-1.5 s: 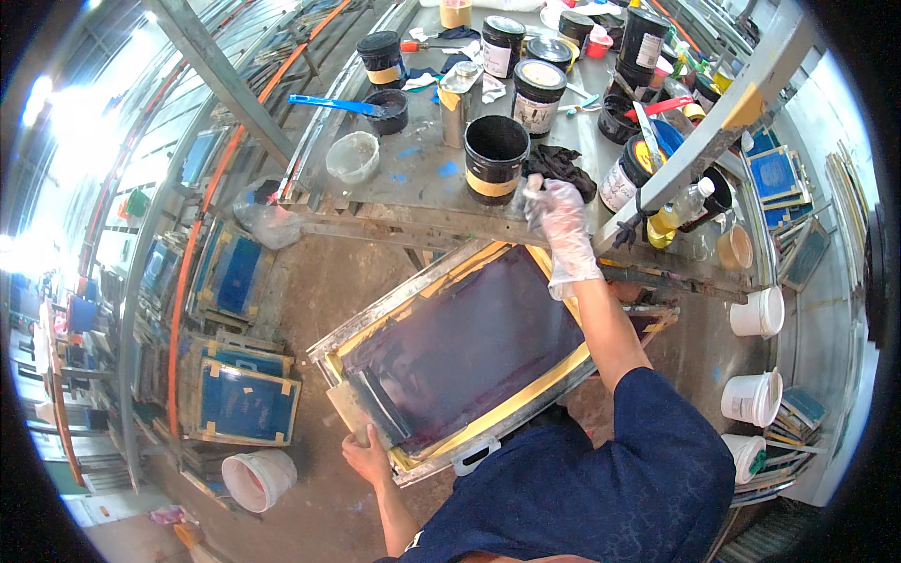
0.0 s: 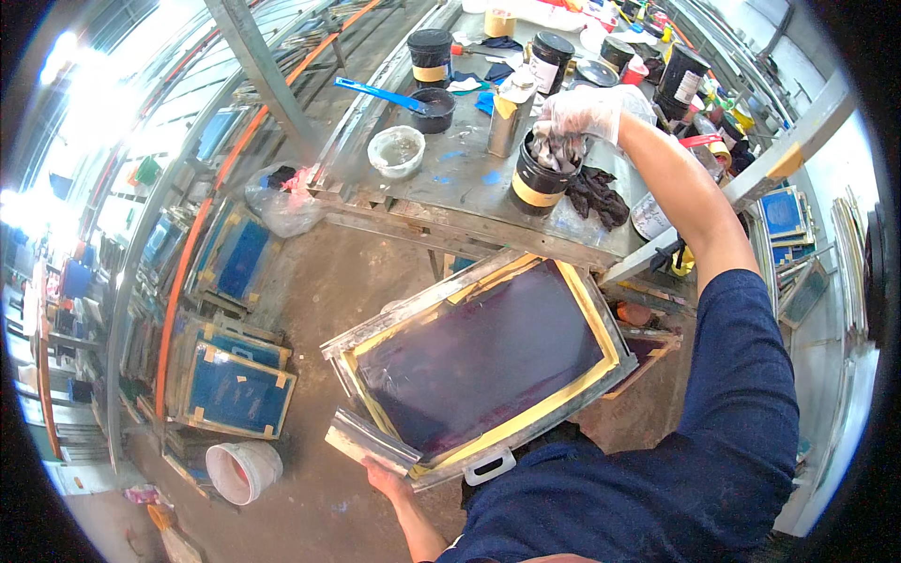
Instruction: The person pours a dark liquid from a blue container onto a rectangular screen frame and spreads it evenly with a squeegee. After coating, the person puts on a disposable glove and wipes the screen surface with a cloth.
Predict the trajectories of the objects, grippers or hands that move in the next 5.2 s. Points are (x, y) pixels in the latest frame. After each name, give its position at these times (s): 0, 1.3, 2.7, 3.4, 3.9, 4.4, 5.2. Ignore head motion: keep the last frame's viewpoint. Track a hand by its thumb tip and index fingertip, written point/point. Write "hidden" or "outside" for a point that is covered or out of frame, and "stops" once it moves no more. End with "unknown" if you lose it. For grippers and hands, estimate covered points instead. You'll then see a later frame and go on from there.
wooden-handled squeegee: (370, 442) (372, 439) (377, 432) (359, 435) (312, 386) (315, 379) (312, 375)
beige-gray wiping cloth: (560, 146) (541, 151) (571, 146) (589, 87) (532, 330) (557, 304) (486, 314)
stained gray-white rag: (549, 152) (532, 162) (533, 168) (533, 168) (533, 168) hidden hidden
left hand: (362, 458)/(370, 444) (368, 453)/(374, 442) (371, 448)/(381, 441) (353, 449)/(360, 440) (304, 404)/(314, 392) (303, 395)/(309, 383) (303, 390)/(311, 382)
right hand: (543, 131)/(552, 138) (553, 147)/(545, 145) (576, 130)/(571, 126) (655, 79)/(635, 67) (561, 305)/(563, 298) (540, 319)/(538, 297) (479, 343)/(474, 325)

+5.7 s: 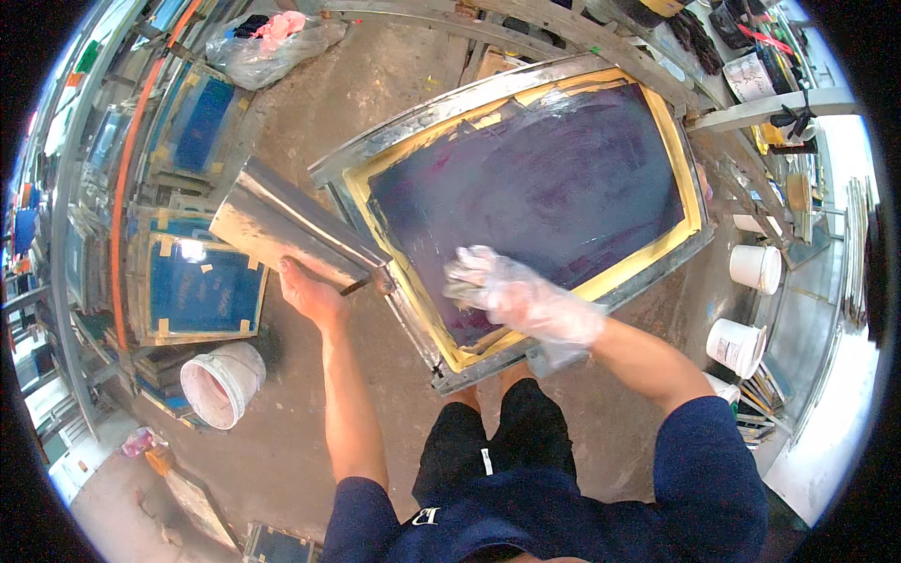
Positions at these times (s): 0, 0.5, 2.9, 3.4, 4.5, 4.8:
wooden-handled squeegee: (293, 229) (295, 219) (297, 219) (304, 206) (272, 237) (270, 237)
beige-gray wiping cloth: (463, 281) (553, 223) (584, 150) (483, 256) hidden hidden
left hand: (278, 261)/(296, 241) (283, 256)/(300, 238) (282, 252)/(293, 237) (283, 248)/(301, 233) (259, 276)/(268, 258) (259, 277)/(268, 258)
right hand: (500, 275)/(476, 249) (559, 237)/(546, 212) (574, 171)/(561, 163) (514, 247)/(499, 242) (568, 284)/(559, 284) unknown

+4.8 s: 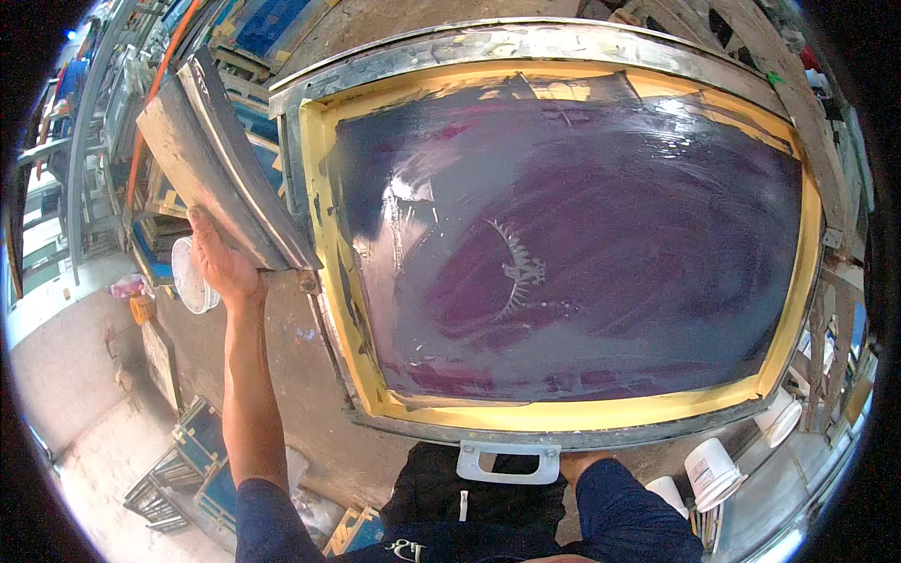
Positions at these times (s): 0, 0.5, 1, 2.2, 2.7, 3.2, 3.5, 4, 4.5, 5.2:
screen printing frame with yellow tape: (566, 246) (562, 250) (566, 228) (559, 228) (568, 225) (570, 236) (569, 226) (571, 253) (568, 273) (570, 272)
wooden-handled squeegee: (222, 166) (223, 170) (210, 184) (204, 178) (256, 137) (258, 145) (254, 144) (252, 144) stops
beige-gray wiping cloth: hidden hidden hidden hidden (784, 267) (692, 320) (644, 295) (491, 302) (542, 165) (557, 274)
left hand: (189, 214)/(217, 190) (187, 213)/(214, 188) (193, 213)/(191, 198) (186, 198)/(193, 187) (219, 178)/(236, 161) (217, 183)/(235, 166) (218, 184)/(235, 166) (214, 191)/(243, 204) (214, 194)/(245, 175) (212, 194)/(247, 184)

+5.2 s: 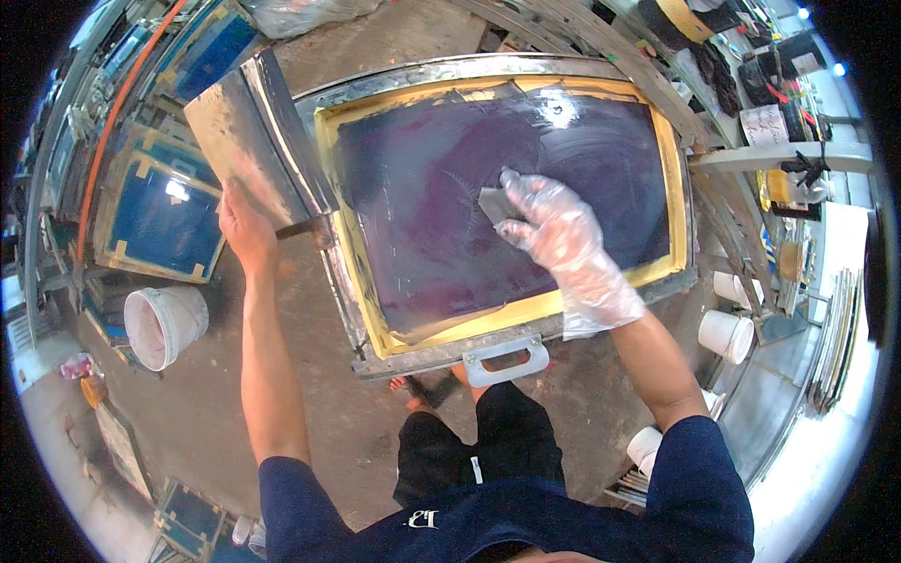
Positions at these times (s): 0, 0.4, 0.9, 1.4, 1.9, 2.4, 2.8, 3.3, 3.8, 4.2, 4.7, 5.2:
screen printing frame with yellow tape: (504, 207) (499, 205) (493, 200) (483, 200) (502, 206) (505, 206) (498, 199) (505, 198) (499, 206) stops
beige-gray wiping cloth: (497, 205) (414, 212) (392, 224) (387, 139) (394, 320) (521, 260) (616, 207) (633, 146) (571, 151) (462, 184) (509, 98) (639, 173)
left hand: (227, 184)/(252, 179) (221, 182)/(249, 176) (236, 178)/(262, 184) (240, 178)/(263, 178) (238, 167)/(262, 176) (230, 172)/(250, 167) (229, 175)/(235, 169) (225, 179)/(226, 172) (220, 188)/(221, 183) (222, 189)/(230, 181) (231, 182)/(249, 177) (243, 173)/(264, 179)
right hand: (514, 213)/(509, 188) (436, 221)/(431, 206) (410, 216)/(396, 202) (399, 143)/(396, 131) (401, 335)/(401, 322) (537, 259)/(536, 259) (603, 214)/(595, 211) (617, 181)/(615, 179) (603, 166)/(599, 153) (507, 189)/(500, 170) (513, 108)/(505, 105) (635, 175)/(619, 167)

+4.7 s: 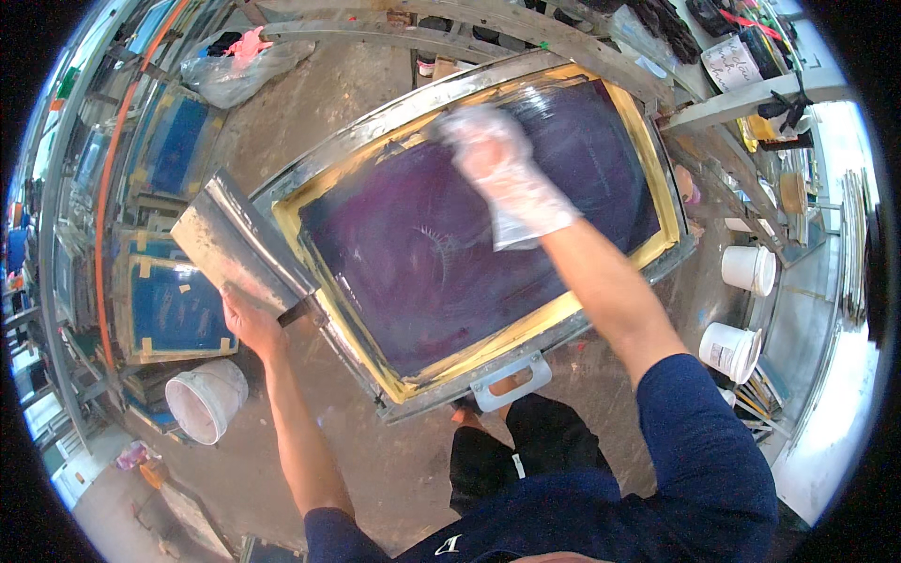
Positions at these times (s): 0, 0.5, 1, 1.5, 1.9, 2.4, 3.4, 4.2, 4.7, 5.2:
beige-gray wiping cloth: (448, 127) (602, 158) (419, 361) (427, 239) (374, 333) (392, 353) (537, 281) (449, 329) (539, 277) (537, 259)
left hand: (224, 289)/(239, 276) (231, 280)/(252, 278) (230, 280)/(250, 272) (227, 281)/(253, 284) (228, 277)/(252, 272) (230, 276)/(253, 278) (222, 282)/(230, 270) (222, 278)/(224, 268) (221, 280)/(222, 268) (224, 274)/(236, 267)
right hand: (454, 136)/(447, 134) (599, 162)/(581, 158) (427, 337)/(417, 333) (426, 255)/(422, 249) (386, 345)/(382, 340) (409, 348)/(404, 341) (548, 285)/(547, 289) (466, 330)/(469, 331) (543, 279)/(543, 278) (563, 232)/(565, 230)

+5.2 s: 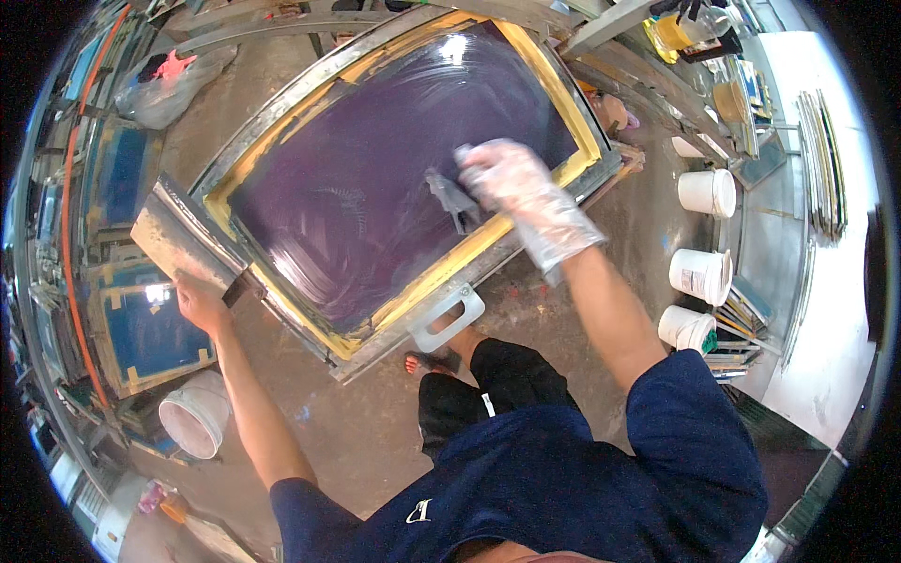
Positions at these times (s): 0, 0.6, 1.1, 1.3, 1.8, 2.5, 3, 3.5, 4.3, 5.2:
beige-gray wiping cloth: (450, 197) (499, 174) (494, 172) (387, 262) (424, 210) (525, 112) (510, 72) (445, 37) (291, 219) (437, 78)
right hand: (469, 166)/(475, 165) (512, 168)/(504, 149) (499, 186)/(494, 166) (384, 271)/(382, 264) (445, 218)/(434, 214) (516, 108)/(506, 112) (515, 94)/(511, 73) (447, 66)/(447, 48) (307, 253)/(284, 242) (436, 93)/(435, 67)

